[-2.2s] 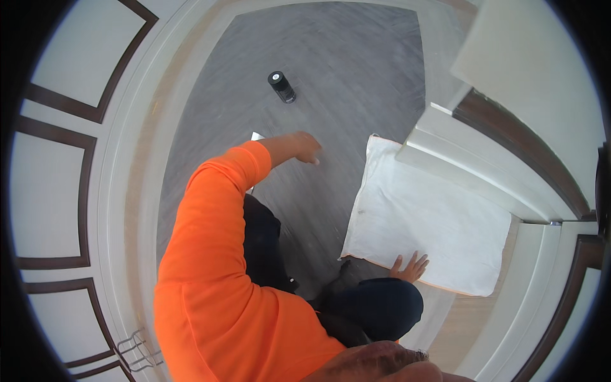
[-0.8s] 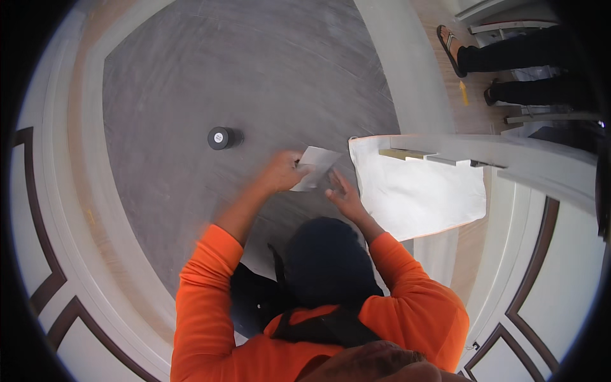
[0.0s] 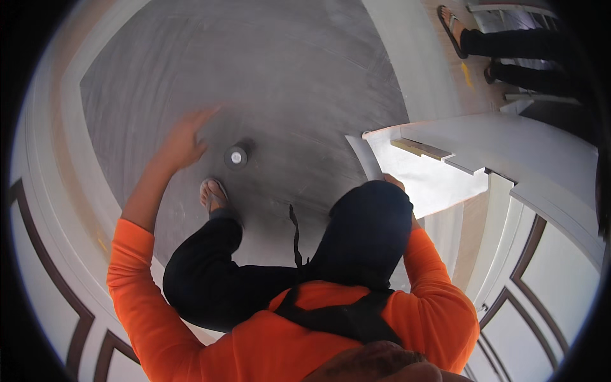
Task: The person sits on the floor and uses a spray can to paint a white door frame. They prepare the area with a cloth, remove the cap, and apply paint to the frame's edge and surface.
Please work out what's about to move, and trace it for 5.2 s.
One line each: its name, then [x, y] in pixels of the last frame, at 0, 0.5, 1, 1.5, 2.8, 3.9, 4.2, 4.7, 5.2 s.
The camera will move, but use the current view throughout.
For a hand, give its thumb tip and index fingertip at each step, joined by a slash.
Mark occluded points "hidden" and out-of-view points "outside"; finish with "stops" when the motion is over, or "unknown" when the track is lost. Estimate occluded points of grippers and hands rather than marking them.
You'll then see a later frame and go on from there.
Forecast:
spray paint can: [241, 153] [241, 160] [275, 119] [353, 162] [400, 215] [404, 196] [447, 319] [413, 282] [384, 204]
black spray can cap: [236, 158] [242, 169] [278, 121] [359, 157] [412, 229] [420, 122] [364, 66] [356, 69] [348, 93]
flat metal scraper blade: [365, 159] [367, 201] [331, 202] [342, 207] stops
left hand: [213, 147]/[223, 109] [242, 169]/[255, 145] [273, 138]/[288, 110] [336, 179]/[366, 142] [371, 101]/[372, 96] [438, 119]/[437, 115] [384, 61]/[375, 61] [362, 69]/[359, 60] [354, 93]/[353, 89]
right hand: [377, 182]/[379, 179] [375, 223]/[379, 221] [340, 209]/[347, 204] [336, 173]/[356, 156] [396, 223]/[424, 217] [382, 192]/[447, 184] [443, 321]/[458, 307] [423, 295]/[465, 262] [426, 215]/[412, 189]

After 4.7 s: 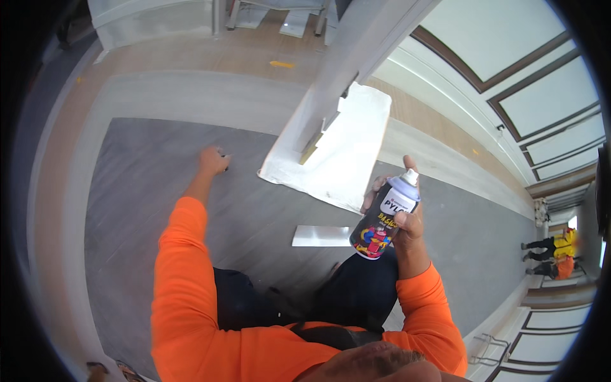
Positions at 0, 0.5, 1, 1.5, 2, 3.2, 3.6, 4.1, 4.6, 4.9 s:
spray paint can: [386, 217] [326, 203] [294, 217] [302, 215] [303, 212] [301, 210] [297, 210] [297, 209] [296, 212] [296, 215]
black spray can cap: [224, 160] [240, 177] [233, 186] [229, 187] [225, 189] stops
left hand: [226, 156]/[219, 153] [242, 173]/[239, 171] [238, 181]/[234, 178] [236, 184]/[233, 175] [232, 186]/[229, 175] stops
right hand: [400, 213]/[404, 153] [354, 171]/[328, 172] [320, 186]/[294, 192] [316, 186]/[309, 195] [311, 184]/[314, 191] [311, 182]/[313, 190] [305, 183]/[307, 189] [303, 182]/[304, 188] [300, 185]/[302, 191] [298, 187]/[301, 194]

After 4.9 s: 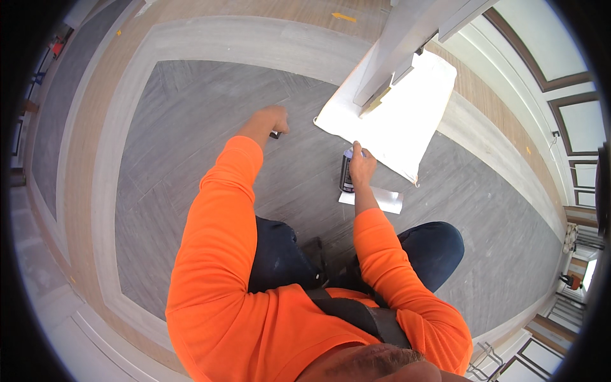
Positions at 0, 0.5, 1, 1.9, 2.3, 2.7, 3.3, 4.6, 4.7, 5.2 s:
spray paint can: [348, 171] [351, 167] [354, 159] [356, 154] [362, 146] [352, 162] [352, 168] [349, 170] [350, 170] [359, 150]
right hand: [356, 143]/[357, 150] [360, 139]/[361, 145] [366, 132]/[364, 137] [371, 128]/[368, 132] [377, 121]/[375, 123] [367, 133]/[363, 142] [363, 139]/[363, 147] [358, 141]/[357, 150] [360, 141]/[359, 149] [371, 125]/[371, 129]

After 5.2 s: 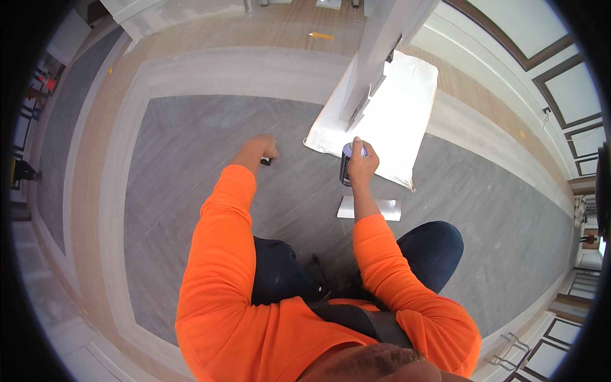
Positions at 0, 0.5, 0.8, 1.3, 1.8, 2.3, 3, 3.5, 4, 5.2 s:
spray paint can: [348, 164] [345, 176] [344, 179] [378, 168] [408, 198] [380, 213] [361, 184] [389, 153] [381, 144] [402, 174]
black spray can cap: [266, 161] [265, 163] [264, 161] [279, 157] [288, 170] [341, 136] [291, 121] [337, 166] [337, 156] [317, 126]
left hand: [275, 158]/[270, 151] [274, 159]/[269, 152] [276, 159]/[272, 149] [292, 151]/[283, 151] [306, 174]/[289, 167] [347, 111]/[348, 112] [293, 106]/[297, 102] [337, 139]/[357, 151] [332, 129]/[358, 138] [308, 97]/[324, 111]
right hand: [356, 139]/[357, 142] [352, 147]/[352, 154] [353, 149]/[354, 158] [375, 141]/[385, 136] [387, 213]/[398, 172] [357, 215]/[359, 190] [368, 172]/[350, 150] [420, 145]/[392, 119] [369, 160]/[383, 106] [391, 193]/[402, 135]

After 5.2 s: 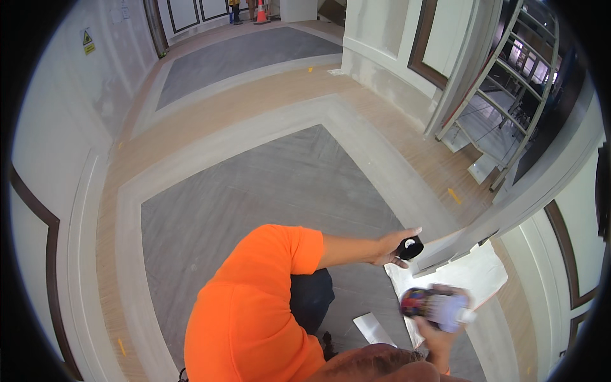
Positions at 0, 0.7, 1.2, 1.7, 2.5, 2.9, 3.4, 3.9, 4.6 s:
spray paint can: [434, 308] [432, 300] [436, 300] [448, 293] [440, 297] [436, 299] [430, 309] [421, 307] [446, 307]
left hand: [421, 226]/[421, 243] [425, 234]/[424, 241] [423, 231]/[423, 236] [423, 237]/[421, 228] [422, 241]/[416, 227] [421, 237]/[416, 225] [423, 241]/[418, 228] [416, 240]/[412, 226] [412, 231]/[410, 222]
right hand: [418, 315]/[453, 285] [429, 309]/[455, 289] [428, 310]/[461, 286] [435, 300]/[464, 280] [427, 305]/[452, 284] [420, 308]/[449, 284] [415, 317]/[446, 289] [410, 314]/[435, 287] [421, 320]/[449, 294]

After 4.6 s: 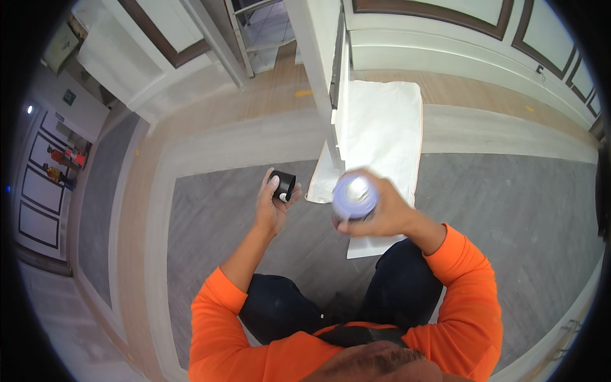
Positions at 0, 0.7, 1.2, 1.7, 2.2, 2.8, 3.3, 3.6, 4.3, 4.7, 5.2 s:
spray paint can: [353, 202] [368, 204] [365, 202] [335, 197] [324, 212] [329, 206] [329, 205] [331, 197] [323, 205] [314, 207] [324, 199]
black spray can cap: [282, 186] [285, 185] [287, 186] [290, 185] [290, 189] [295, 194] [301, 197] [297, 190] [313, 187] [311, 185] [311, 181]
left hand: [274, 179]/[275, 170] [274, 179]/[277, 169] [280, 179]/[278, 168] [290, 178]/[295, 171] [278, 180]/[299, 173] [289, 186]/[307, 174] [282, 183]/[319, 178] [283, 177]/[310, 174] [296, 174]/[320, 174] [294, 175]/[322, 175] [292, 171]/[320, 172]
right hand: [346, 237]/[341, 190] [353, 242]/[346, 192] [347, 241]/[342, 188] [326, 232]/[321, 174] [324, 232]/[312, 192] [324, 224]/[324, 176] [325, 225]/[324, 175] [322, 214]/[325, 170] [326, 220]/[326, 171] [319, 223]/[311, 175] [320, 219]/[319, 174]

